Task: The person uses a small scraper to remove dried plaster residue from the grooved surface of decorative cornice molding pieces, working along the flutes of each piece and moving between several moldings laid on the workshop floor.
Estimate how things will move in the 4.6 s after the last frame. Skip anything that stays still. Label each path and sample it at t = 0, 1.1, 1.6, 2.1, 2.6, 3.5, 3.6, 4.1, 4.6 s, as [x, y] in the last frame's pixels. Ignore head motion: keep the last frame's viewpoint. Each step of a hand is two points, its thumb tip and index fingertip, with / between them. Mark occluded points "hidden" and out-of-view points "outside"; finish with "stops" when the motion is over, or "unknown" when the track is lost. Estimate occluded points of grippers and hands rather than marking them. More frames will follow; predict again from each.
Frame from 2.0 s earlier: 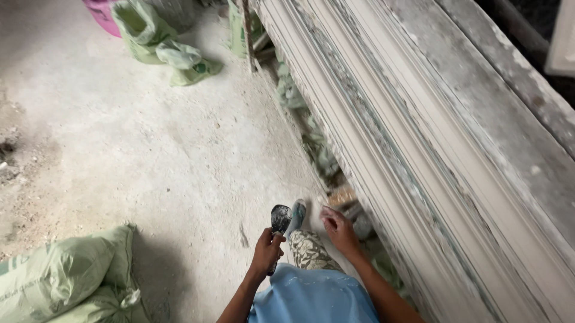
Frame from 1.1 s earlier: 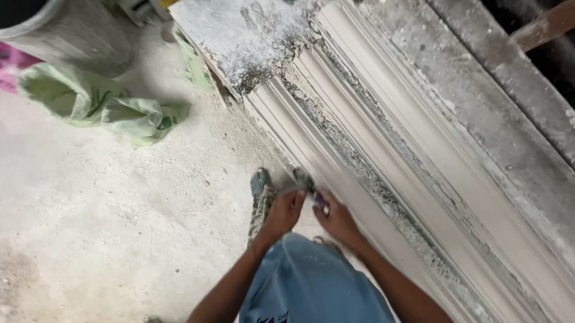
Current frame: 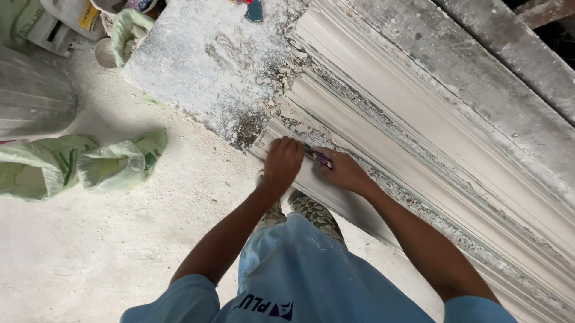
small metal scraper with purple handle: [314, 154] [311, 151] [307, 146] [286, 135] [290, 172] [288, 147] [291, 149] [295, 145] [325, 166]
left hand: [296, 154]/[295, 148] [288, 144]/[290, 139] [284, 139]/[287, 135] [270, 136]/[272, 128] [299, 180]/[300, 176] [262, 143]/[278, 137] [266, 142]/[285, 140] [273, 132]/[291, 139] [308, 155]/[324, 161]
right hand: [322, 171]/[316, 150] [316, 165]/[309, 147] [311, 160]/[304, 140] [297, 150]/[289, 135] [299, 209]/[301, 179] [373, 226]/[408, 240] [374, 226]/[412, 245] stops

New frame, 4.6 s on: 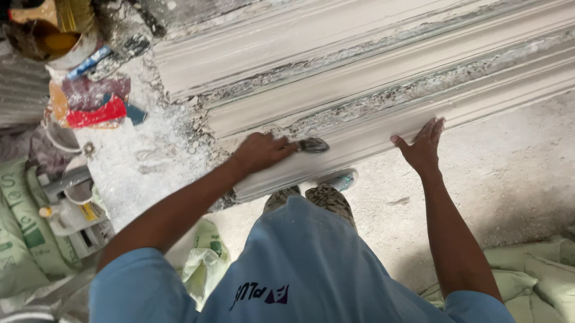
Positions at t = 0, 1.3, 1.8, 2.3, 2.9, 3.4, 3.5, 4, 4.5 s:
small metal scraper with purple handle: [300, 145] [422, 100] [473, 81] [516, 65] outside outside outside outside outside
left hand: [281, 151]/[295, 143] [412, 104]/[420, 95] [454, 84]/[463, 78] [497, 67]/[510, 61] outside outside outside outside outside
right hand: [389, 137]/[438, 117] [376, 139]/[421, 120] [478, 119]/[494, 104] [528, 98]/[557, 84] outside outside outside outside outside

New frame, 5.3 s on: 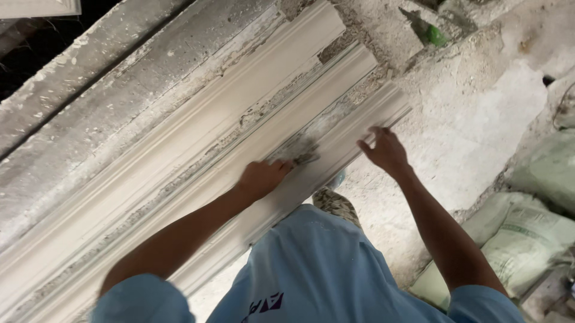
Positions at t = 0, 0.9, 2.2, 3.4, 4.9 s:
small metal scraper with purple handle: [297, 160] [356, 111] [287, 171] outside outside
left hand: [277, 175]/[286, 162] [337, 125]/[348, 111] [298, 184]/[286, 179] outside outside
right hand: [358, 142]/[371, 128] [378, 121]/[397, 93] [339, 94]/[338, 72] outside outside

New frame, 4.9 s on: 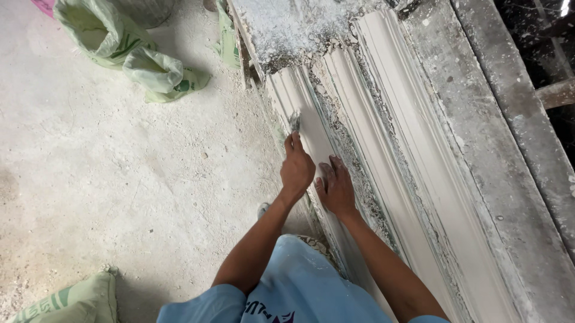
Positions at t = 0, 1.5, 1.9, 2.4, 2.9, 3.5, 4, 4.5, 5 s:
small metal scraper with purple handle: [295, 131] [278, 99] [273, 81] [259, 184] [269, 139] [287, 125] [282, 118] [284, 118] [310, 181]
left hand: [304, 156]/[293, 136] [283, 122]/[279, 99] [275, 101]/[270, 81] [260, 197]/[255, 187] [251, 152]/[259, 141] [270, 118]/[278, 124] [265, 115]/[277, 119] [268, 113]/[280, 119] [296, 174]/[304, 180]
right hand: [319, 179]/[325, 163] [317, 181]/[322, 165] [317, 181]/[322, 166] [314, 178]/[318, 163] [317, 183]/[321, 167] [322, 250]/[343, 247] [319, 247]/[350, 255] [317, 252]/[349, 256] [318, 261]/[347, 255]

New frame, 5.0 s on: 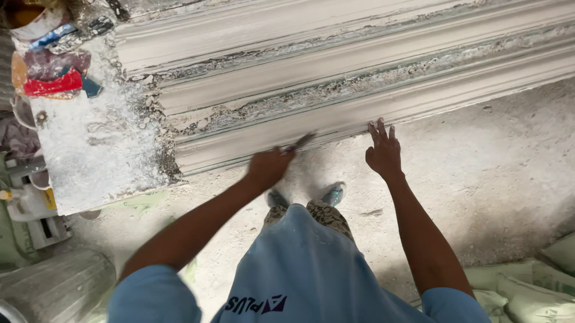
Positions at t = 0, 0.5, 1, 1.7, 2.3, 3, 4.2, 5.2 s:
small metal scraper with purple handle: [295, 146] [309, 139] [325, 131] [381, 121] [390, 118] [399, 111] [470, 97] [546, 77]
left hand: [287, 159]/[293, 151] [301, 155]/[306, 147] [320, 146]/[318, 141] [370, 137]/[375, 127] [380, 132]/[384, 126] [395, 127]/[391, 121] [460, 114]/[464, 108] [539, 89]/[541, 85]
right hand: [370, 147]/[370, 119] [367, 146]/[367, 121] [447, 117]/[466, 90] [452, 118]/[460, 95] [469, 115]/[480, 91] [525, 96]/[549, 69] [543, 92]/[554, 67] outside

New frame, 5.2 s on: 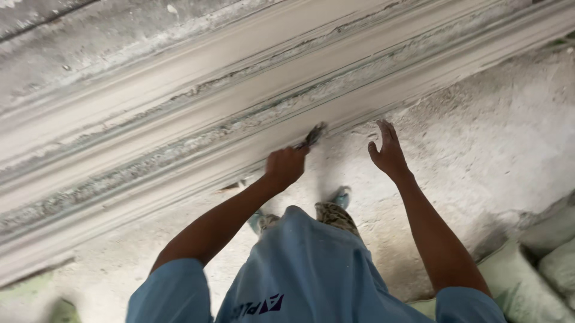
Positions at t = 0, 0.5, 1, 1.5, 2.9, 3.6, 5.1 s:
small metal scraper with purple handle: [307, 142] [311, 140] [363, 122] [392, 115] [417, 106] [439, 94] [446, 83]
left hand: [300, 156]/[308, 149] [307, 156]/[309, 149] [355, 140]/[361, 131] [385, 131]/[389, 123] [413, 122]/[414, 113] [431, 111]/[435, 102] [442, 99]/[444, 92]
right hand: [367, 139]/[376, 113] [391, 118]/[406, 90] [431, 123]/[438, 103] [430, 113]/[431, 97] [489, 75]/[497, 46] [496, 76]/[497, 47] [546, 42]/[566, 18]

